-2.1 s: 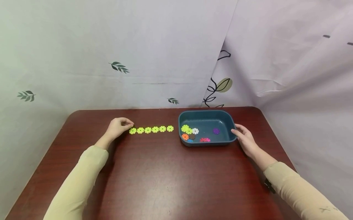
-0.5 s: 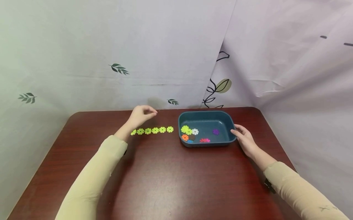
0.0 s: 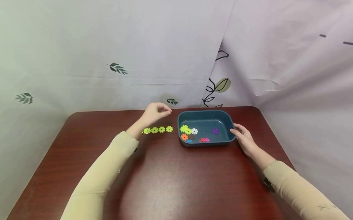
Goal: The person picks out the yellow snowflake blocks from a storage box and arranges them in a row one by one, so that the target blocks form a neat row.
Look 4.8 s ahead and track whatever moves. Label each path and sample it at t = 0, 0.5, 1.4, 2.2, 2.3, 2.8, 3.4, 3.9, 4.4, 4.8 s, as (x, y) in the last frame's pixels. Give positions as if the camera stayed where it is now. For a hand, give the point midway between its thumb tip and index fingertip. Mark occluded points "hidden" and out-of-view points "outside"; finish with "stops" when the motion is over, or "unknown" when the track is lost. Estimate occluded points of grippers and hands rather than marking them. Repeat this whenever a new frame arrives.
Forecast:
left hand: (167, 112) (179, 114) (190, 125) (189, 130) (189, 130) (189, 131) (189, 132) stops

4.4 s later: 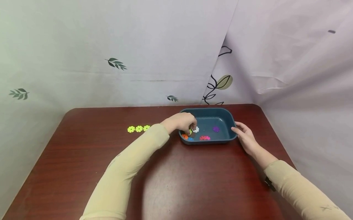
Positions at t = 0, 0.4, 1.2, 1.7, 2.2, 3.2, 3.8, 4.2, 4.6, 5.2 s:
yellow snowflake block: (189, 131) (188, 132) (192, 130) (190, 123) (177, 113) (133, 112) (121, 121) (119, 125) (120, 128) (122, 129)
left hand: (190, 134) (189, 133) (192, 129) (190, 122) (175, 111) (128, 109) (116, 118) (114, 124) (115, 127) (117, 127)

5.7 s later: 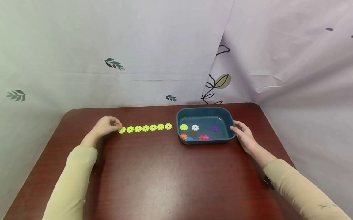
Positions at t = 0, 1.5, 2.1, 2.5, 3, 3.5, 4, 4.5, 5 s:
left hand: (117, 128) (123, 117) (131, 108) (140, 102) (152, 101) (166, 105) (176, 112) (184, 121) (186, 129)

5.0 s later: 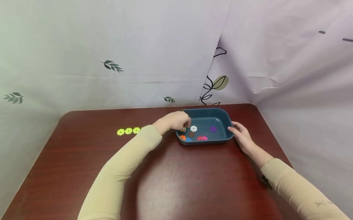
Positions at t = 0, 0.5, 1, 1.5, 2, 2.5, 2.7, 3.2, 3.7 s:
yellow snowflake block: (183, 129) (184, 129) (184, 128) (184, 130) (184, 131) (185, 129) (186, 128) (187, 123) (181, 121)
left hand: (185, 130) (186, 130) (186, 129) (187, 131) (187, 131) (188, 129) (189, 127) (189, 121) (182, 117)

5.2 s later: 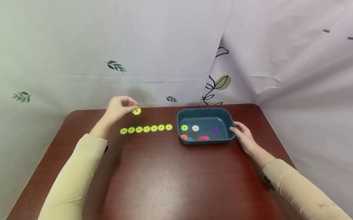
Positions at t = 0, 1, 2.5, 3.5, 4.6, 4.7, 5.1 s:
yellow snowflake block: (136, 111) (114, 126) (116, 131) stops
left hand: (133, 106) (108, 121) (111, 128) (113, 120) (140, 110) (143, 109) (152, 110)

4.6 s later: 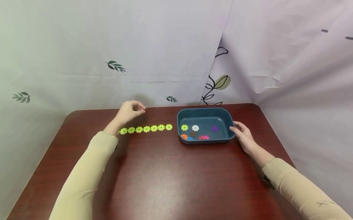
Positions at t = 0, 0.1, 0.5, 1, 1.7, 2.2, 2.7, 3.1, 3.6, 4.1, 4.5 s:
left hand: (140, 110) (143, 109) (152, 110) (166, 110) (182, 117) (185, 124) (186, 127) (185, 128) (188, 130) (189, 132) (189, 133)

